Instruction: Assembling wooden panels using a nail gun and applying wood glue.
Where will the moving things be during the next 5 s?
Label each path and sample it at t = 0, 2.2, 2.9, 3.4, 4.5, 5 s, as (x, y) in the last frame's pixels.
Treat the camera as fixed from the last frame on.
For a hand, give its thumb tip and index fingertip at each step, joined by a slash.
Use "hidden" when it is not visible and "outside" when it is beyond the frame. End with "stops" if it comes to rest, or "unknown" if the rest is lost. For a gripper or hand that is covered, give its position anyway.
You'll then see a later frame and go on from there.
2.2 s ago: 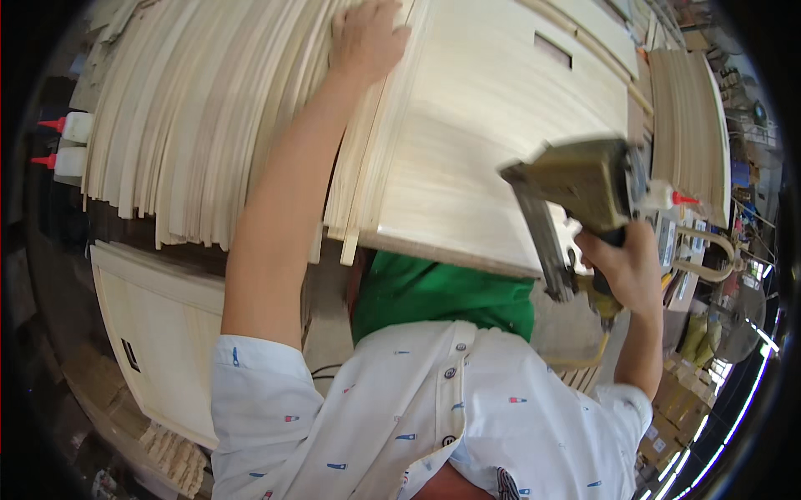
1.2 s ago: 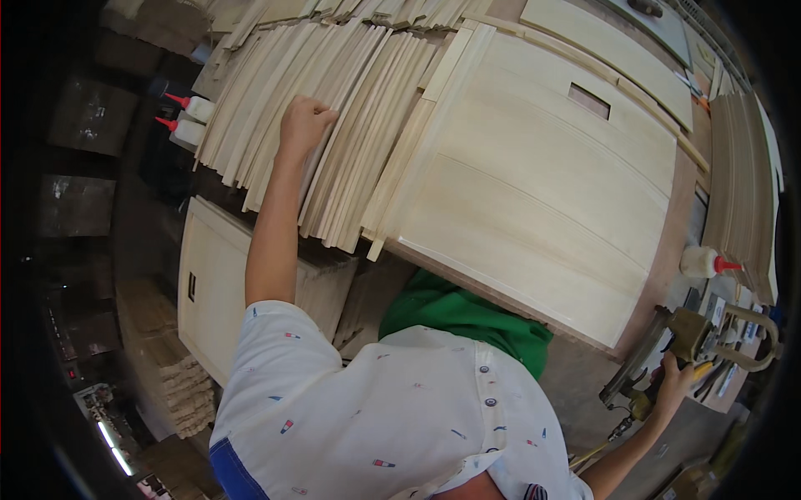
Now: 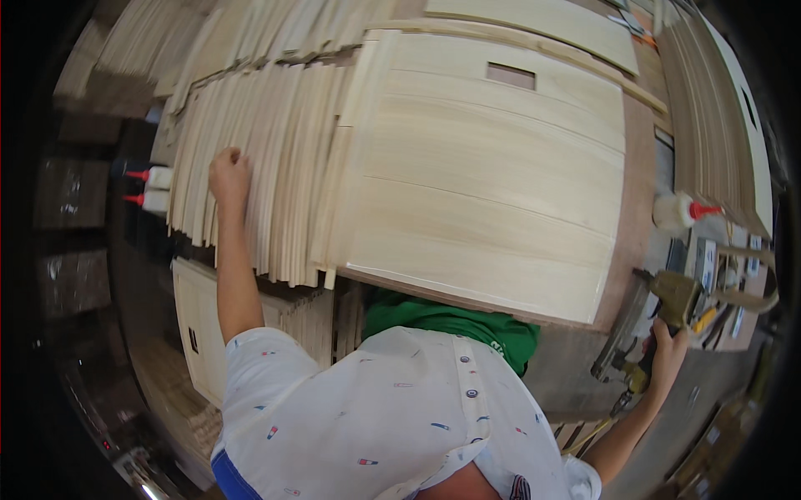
olive-green pneumatic nail gun: (666, 310) (664, 313) (656, 97) (650, 88) (436, 4) (500, 16)
thin wooden strip: (235, 137) (512, 48) (536, 57) (514, 48) (456, 38) (481, 42)
left hand: (243, 159)/(234, 150) (500, 52)/(505, 44) (503, 54)/(502, 37) (506, 55)/(503, 32) (440, 72)/(422, 46) (435, 71)/(420, 47)
right hand: (662, 318)/(660, 324) (655, 327)/(653, 333) (654, 99)/(657, 110) (643, 91)/(648, 103) (430, 6)/(442, 11) (496, 20)/(505, 25)

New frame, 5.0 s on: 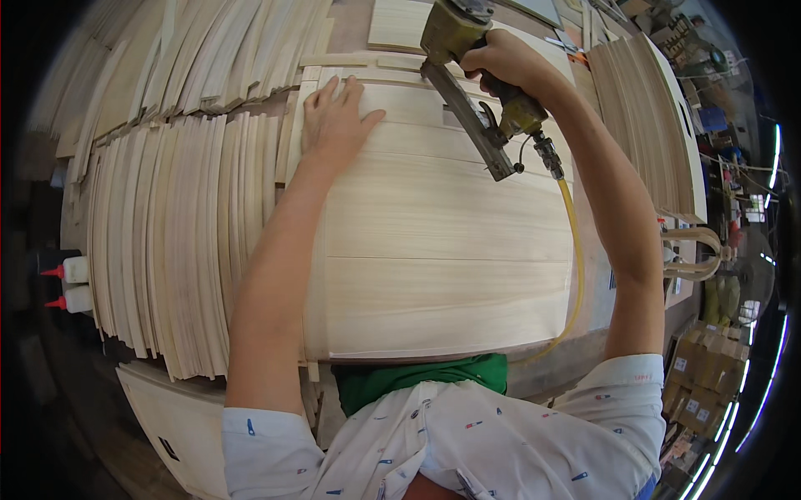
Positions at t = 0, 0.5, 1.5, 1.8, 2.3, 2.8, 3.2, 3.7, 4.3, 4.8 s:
olive-green pneumatic nail gun: (466, 56) (532, 82) (531, 72) (530, 69) (628, 142) (660, 321) (643, 341) (621, 358) (612, 362) (600, 353)
thin wooden strip: hidden hidden (192, 273) (187, 273) (326, 237) (460, 290) (443, 287) (443, 305) (436, 288) (432, 290)
left hand: (377, 113)/(358, 85) (371, 114)/(352, 85) (201, 239)/(194, 228) (196, 242)/(191, 232) (327, 301)/(318, 280) (473, 338)/(478, 332) (465, 336)/(469, 328) (439, 335)/(449, 324) (523, 324)/(531, 314) (521, 324)/(531, 317)
right hand: (463, 62)/(468, 66) (534, 91)/(539, 98) (531, 78)/(540, 85) (529, 76)/(538, 85) (641, 144)/(639, 149) (654, 338)/(651, 340) (635, 357)/(637, 352) (611, 374)/(614, 370) (601, 378)/(603, 373) (590, 370)/(595, 368)

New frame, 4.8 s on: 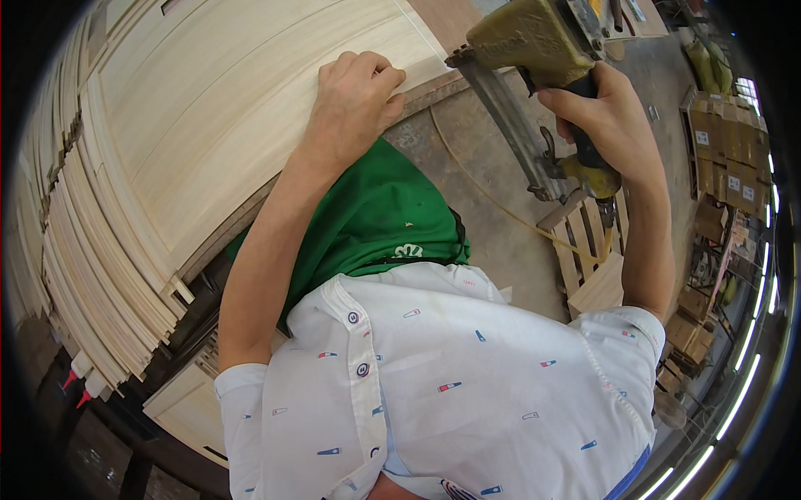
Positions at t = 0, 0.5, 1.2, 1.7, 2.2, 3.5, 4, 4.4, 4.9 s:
olive-green pneumatic nail gun: (544, 62) (525, 60) (534, 64) (334, 74) (206, 158) (494, 7) outside outside outside
thin wooden strip: (300, 140) (301, 143) (297, 145) (248, 190) (258, 164) (278, 172) stops
left hand: (397, 97)/(400, 78) (398, 98)/(403, 80) (368, 122)/(362, 101) (190, 262)/(176, 245) (189, 256)/(177, 238) (186, 266)/(176, 242) (161, 254)/(155, 242) (65, 169)/(59, 170) (51, 164)/(53, 168)
right hand: (546, 94)/(560, 95) (531, 87)/(547, 89) (538, 97)/(543, 90) (346, 112)/(360, 93) (204, 230)/(215, 191) (508, 48)/(517, 41) outside outside/(528, 6) outside

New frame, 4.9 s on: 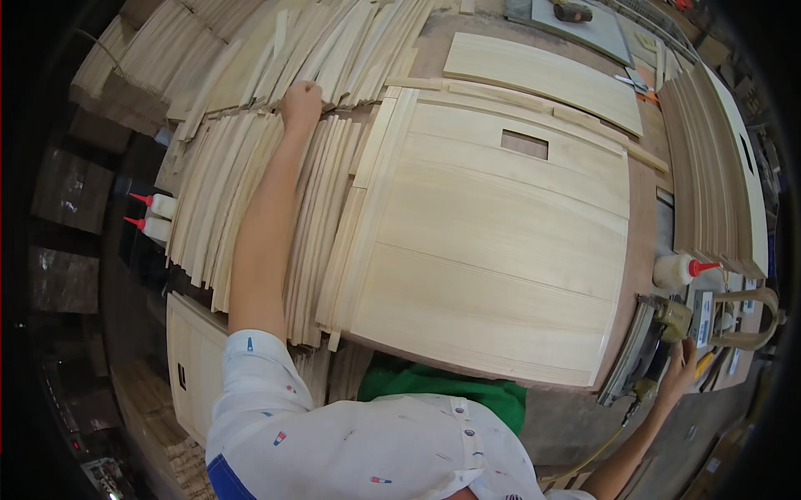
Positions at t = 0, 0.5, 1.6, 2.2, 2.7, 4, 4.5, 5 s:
olive-green pneumatic nail gun: (666, 327) (662, 331) (662, 331) (662, 331) (662, 331) (668, 332) (680, 183) (662, 164)
thin wooden strip: (315, 60) (624, 228) (624, 289) (612, 314) (617, 284) (618, 269) stops
left hand: (323, 91)/(320, 94) (574, 341)/(576, 326) (593, 337)/(596, 325) (612, 300)/(612, 285) (631, 260)/(638, 239) (634, 228)/(632, 210) stops
right hand: (677, 347)/(685, 339) (594, 304)/(620, 283) (601, 343)/(624, 326) (592, 338)/(613, 332) (593, 339)/(615, 329) (663, 343)/(665, 343) (678, 197)/(678, 205) (662, 162)/(664, 165)

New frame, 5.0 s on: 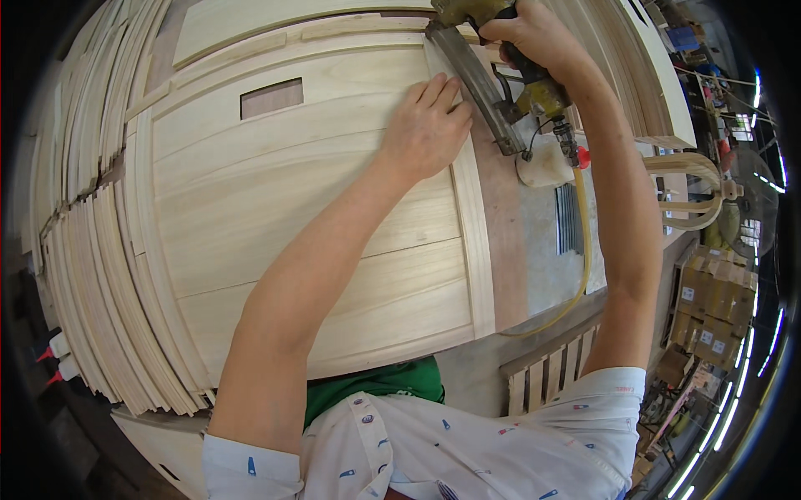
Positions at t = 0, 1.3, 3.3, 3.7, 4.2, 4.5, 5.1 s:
olive-green pneumatic nail gun: (491, 31) (573, 364) (577, 176) (500, 61) (521, 109) (530, 135) (539, 192)
thin wooden strip: (468, 187) (482, 251) (476, 213) (467, 208) (465, 212) (467, 212) (468, 225)
left hand: (465, 120)/(463, 107) (480, 300)/(489, 291) (459, 341)/(484, 315) (457, 340)/(483, 316) (456, 335)/(482, 312) stops
right hand: (485, 28)/(491, 32) (560, 382)/(564, 377) (569, 212)/(569, 210) (501, 64)/(503, 69) (513, 128)/(522, 131) (524, 163)/(532, 165) (531, 225)/(538, 224)

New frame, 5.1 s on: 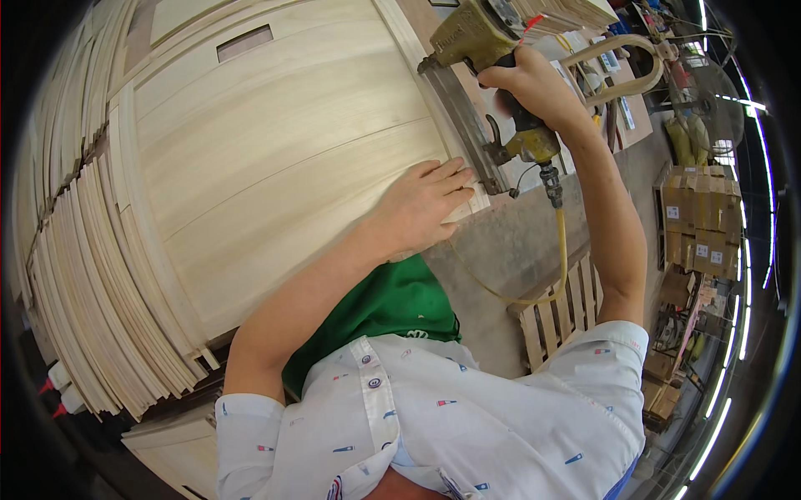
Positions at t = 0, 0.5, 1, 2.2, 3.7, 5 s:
olive-green pneumatic nail gun: (484, 56) (513, 106) (531, 166) (538, 120) (538, 120) hidden
wooden panel with handle slot: (290, 140) (290, 140) (290, 140) (290, 140) (281, 138) (235, 465)
thin wooden strip: (294, 275) (294, 275) (294, 275) (294, 275) (313, 277) (168, 455)
left hand: (451, 224)/(469, 193) (449, 226)/(467, 197) (448, 229)/(449, 209) (340, 264)/(312, 256) (180, 279)/(159, 264) outside
right hand: (485, 78)/(493, 84) (512, 136)/(521, 139) (532, 194)/(539, 195) (519, 83)/(522, 77) (472, 151)/(472, 139) (189, 416)/(180, 403)

